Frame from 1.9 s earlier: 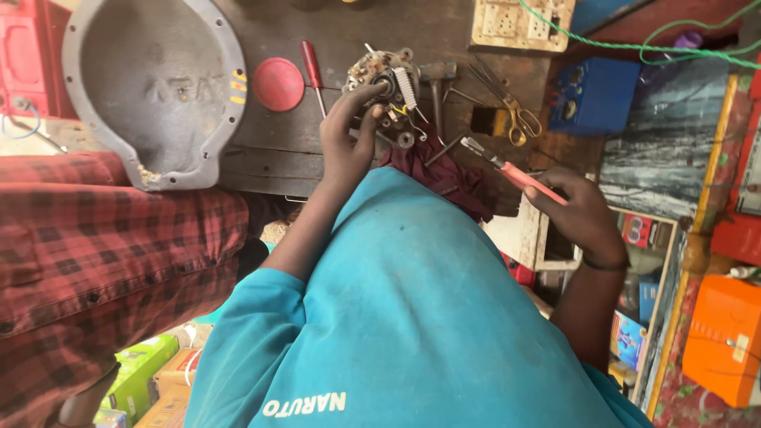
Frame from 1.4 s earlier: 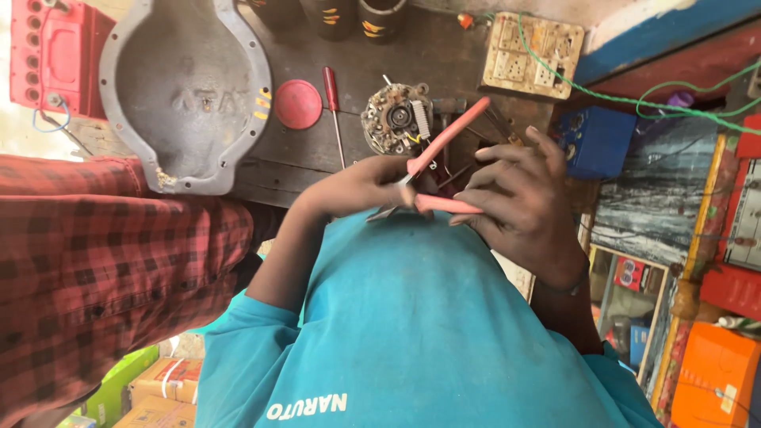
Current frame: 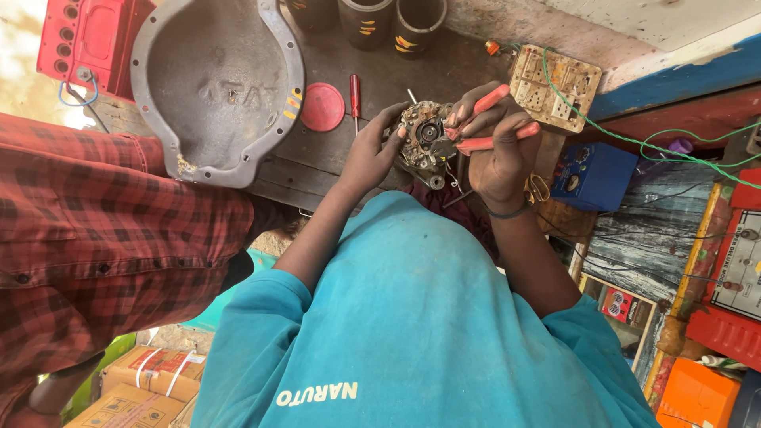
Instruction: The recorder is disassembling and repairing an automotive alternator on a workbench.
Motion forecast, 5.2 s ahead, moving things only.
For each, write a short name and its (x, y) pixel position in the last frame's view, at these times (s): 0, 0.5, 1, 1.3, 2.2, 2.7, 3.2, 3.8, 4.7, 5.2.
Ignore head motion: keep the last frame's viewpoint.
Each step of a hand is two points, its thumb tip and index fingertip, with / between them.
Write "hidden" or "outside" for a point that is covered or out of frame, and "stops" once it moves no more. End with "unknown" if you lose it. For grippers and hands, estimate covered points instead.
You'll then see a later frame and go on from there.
red-handled pliers: (476, 132) (468, 136) (478, 134) (484, 123) (470, 137) (459, 105) (479, 102) (453, 109) (464, 141) (480, 112)
metal automotive alternator: (427, 134) (427, 139) (425, 134) (414, 132) (415, 135) (419, 135) (410, 128) (413, 140) stops
left hand: (404, 130)/(404, 103) (402, 132)/(407, 102) (400, 144)/(394, 116) (371, 165)/(366, 148) (373, 150)/(366, 130) (352, 148)/(348, 136) (387, 152)/(365, 119) (398, 157)/(375, 120) (374, 161)/(360, 140) (369, 162)/(357, 144)
right hand: (514, 123)/(468, 134) (495, 130)/(478, 126) (479, 119)/(477, 118) (500, 100)/(502, 100) (474, 114)/(481, 116) (475, 62)/(479, 63) (563, 75)/(512, 76) (514, 98)/(469, 90) (509, 124)/(490, 120) (530, 84)/(513, 79)

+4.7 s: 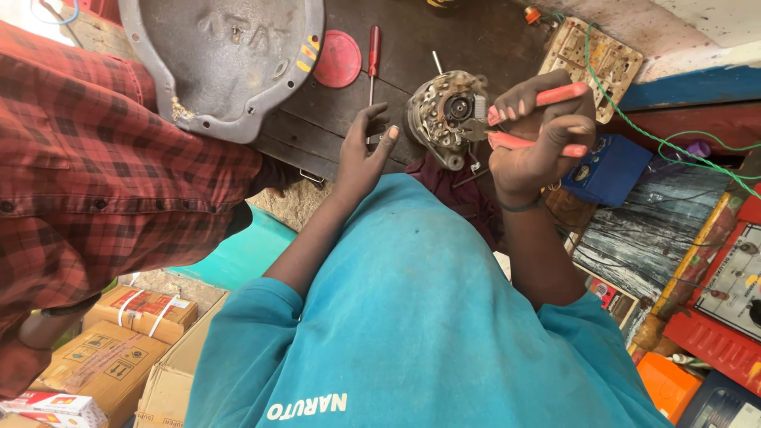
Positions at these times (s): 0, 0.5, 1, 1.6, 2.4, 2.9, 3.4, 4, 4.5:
red-handled pliers: (511, 125) (532, 93) (487, 87) (513, 119) (480, 115) (513, 71) (511, 112) stops
metal automotive alternator: (452, 114) (447, 113) (442, 117) (447, 109) (436, 114) (446, 111) (440, 112) (450, 108) (461, 102)
left hand: (396, 130)/(382, 105) (390, 130)/(378, 108) (355, 115)/(366, 96) (358, 108)/(382, 100) (342, 114)/(380, 108) (346, 115)/(383, 111) (347, 111)/(384, 110) stops
right hand: (572, 114)/(544, 105) (601, 69)/(577, 60) (548, 66)/(507, 58) (572, 105)/(540, 100) (527, 102)/(492, 97) (559, 41)/(540, 29) (541, 94)/(520, 88) (535, 92)/(516, 89) (538, 95)/(506, 98)

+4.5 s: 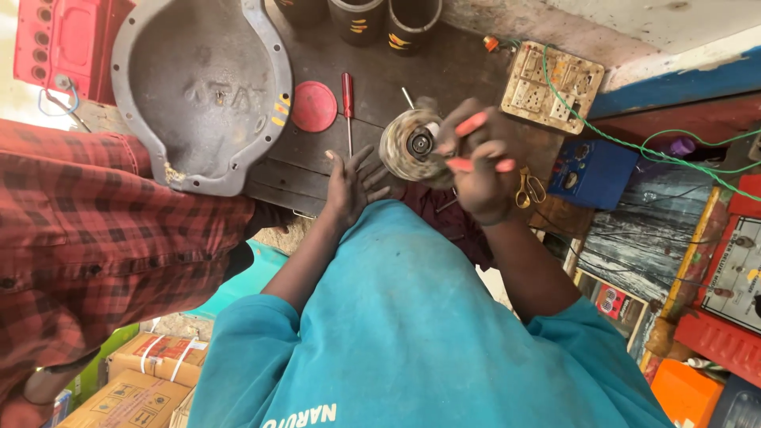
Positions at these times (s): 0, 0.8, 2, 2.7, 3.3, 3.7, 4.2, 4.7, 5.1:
red-handled pliers: (460, 150) (470, 130) (467, 128) (446, 164) (445, 167) (446, 162) (457, 164) (457, 165) (462, 160)
metal automotive alternator: (417, 144) (413, 142) (404, 156) (400, 159) (408, 157) (415, 150) stops
left hand: (331, 151)/(371, 147) (334, 151)/(371, 146) (339, 151)/(356, 138) (331, 148)/(349, 137) (404, 173)/(387, 128) (421, 172)/(389, 124) (424, 171)/(387, 128) stops
right hand: (480, 134)/(458, 136) (498, 107)/(473, 111) (514, 106)/(484, 97) (485, 148)/(455, 143) (481, 163)/(460, 164) (488, 161)/(451, 147) (499, 155)/(475, 154) (500, 157)/(477, 160) (506, 144)/(496, 150)

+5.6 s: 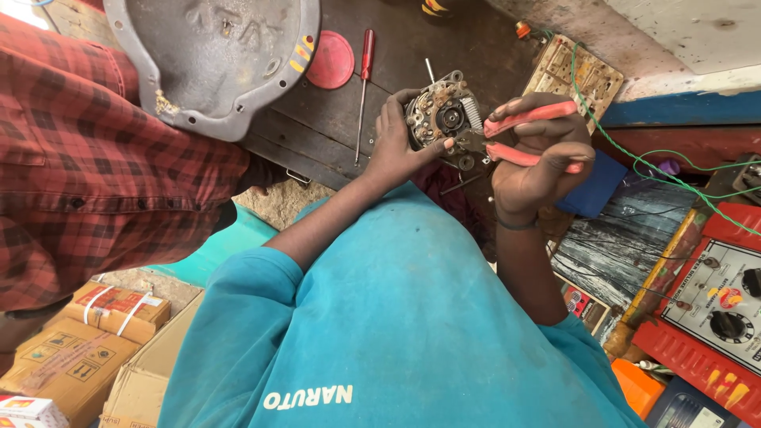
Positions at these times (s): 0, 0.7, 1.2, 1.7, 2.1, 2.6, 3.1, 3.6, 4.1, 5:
red-handled pliers: (504, 138) (522, 119) (483, 84) (459, 126) (501, 127) (471, 97) (506, 117) (467, 104) (512, 98) (495, 77)
metal automotive alternator: (445, 118) (442, 118) (427, 122) (419, 125) (432, 121) (428, 132) (431, 122) (435, 134) (434, 123) (441, 124)
left hand: (450, 144)/(412, 91) (418, 122)/(394, 104) (390, 112)/(374, 93) (382, 109)/(371, 91) (378, 108)/(370, 93) (367, 107)/(367, 95) (366, 107)/(370, 98) (357, 105)/(365, 99) (353, 105)/(359, 97) (350, 105)/(357, 97)
right hand: (574, 147)/(530, 127) (595, 118)/(560, 110) (564, 56)/(525, 61) (515, 112)/(479, 104) (557, 106)/(532, 102) (546, 65)/(498, 60) (578, 86)/(539, 92) (523, 64)/(489, 71) (579, 57)/(540, 56) (556, 36)/(517, 40)

